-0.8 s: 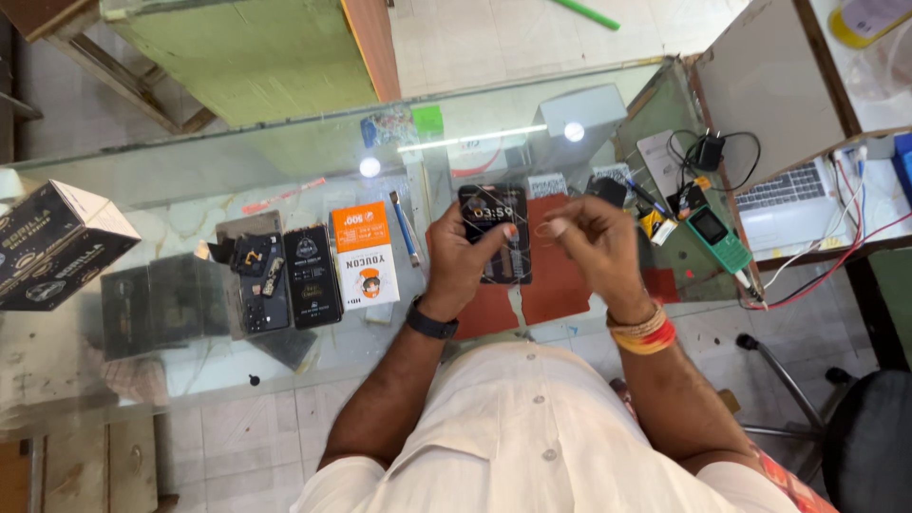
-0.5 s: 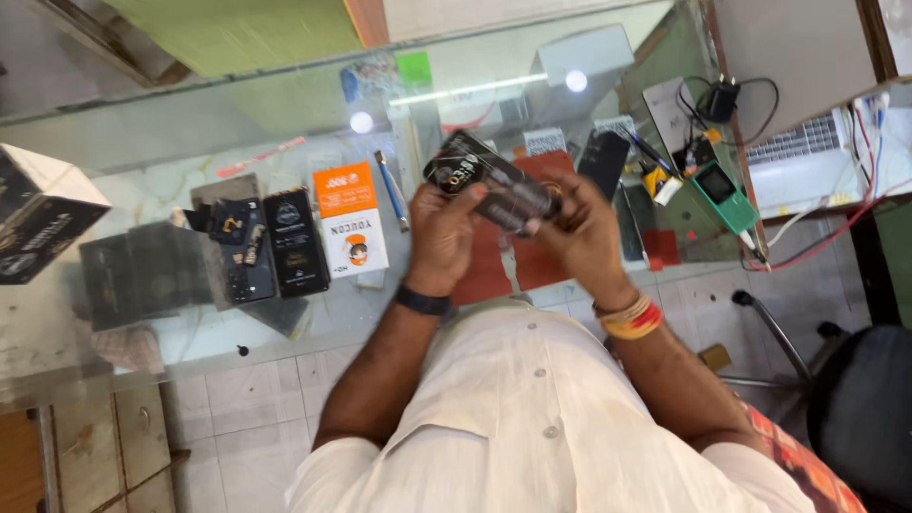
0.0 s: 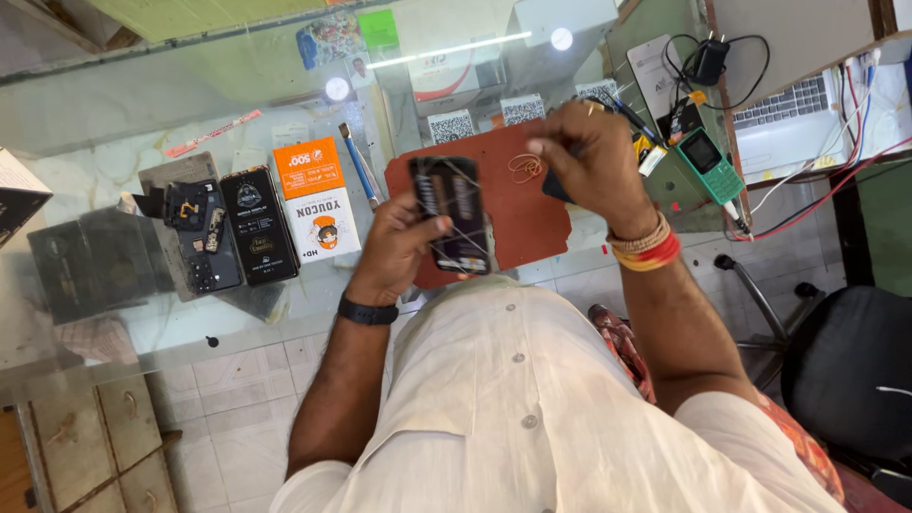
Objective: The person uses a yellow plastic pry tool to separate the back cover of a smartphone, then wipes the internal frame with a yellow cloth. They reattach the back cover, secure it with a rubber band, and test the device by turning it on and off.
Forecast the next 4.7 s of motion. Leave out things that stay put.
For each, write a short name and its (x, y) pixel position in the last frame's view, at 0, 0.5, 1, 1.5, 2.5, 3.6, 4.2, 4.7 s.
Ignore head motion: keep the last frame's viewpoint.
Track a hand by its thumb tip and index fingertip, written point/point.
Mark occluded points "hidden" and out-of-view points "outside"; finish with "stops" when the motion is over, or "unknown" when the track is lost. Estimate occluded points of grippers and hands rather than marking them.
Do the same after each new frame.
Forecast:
black smartphone with lit screen: (452, 215) (427, 195) (482, 193) (470, 168) (487, 146) (513, 137) (517, 175) (517, 194)
thin yellow rubber band: (524, 167) (519, 159) (494, 144) (466, 114) (494, 85) (531, 96) (543, 144) (536, 159)
left hand: (447, 222)/(453, 198) (423, 196)/(426, 186) (475, 191)/(483, 176) (466, 162)/(470, 150) (489, 137)/(484, 118) (519, 144)/(505, 94) (527, 182)/(521, 142) (524, 202)/(510, 181)
right hand: (527, 153)/(531, 136) (526, 163)/(523, 159) (508, 177)/(509, 183) (568, 141)/(555, 134) (516, 171)/(493, 142) (522, 194)/(544, 57) (526, 189)/(538, 104) (564, 193)/(569, 161)

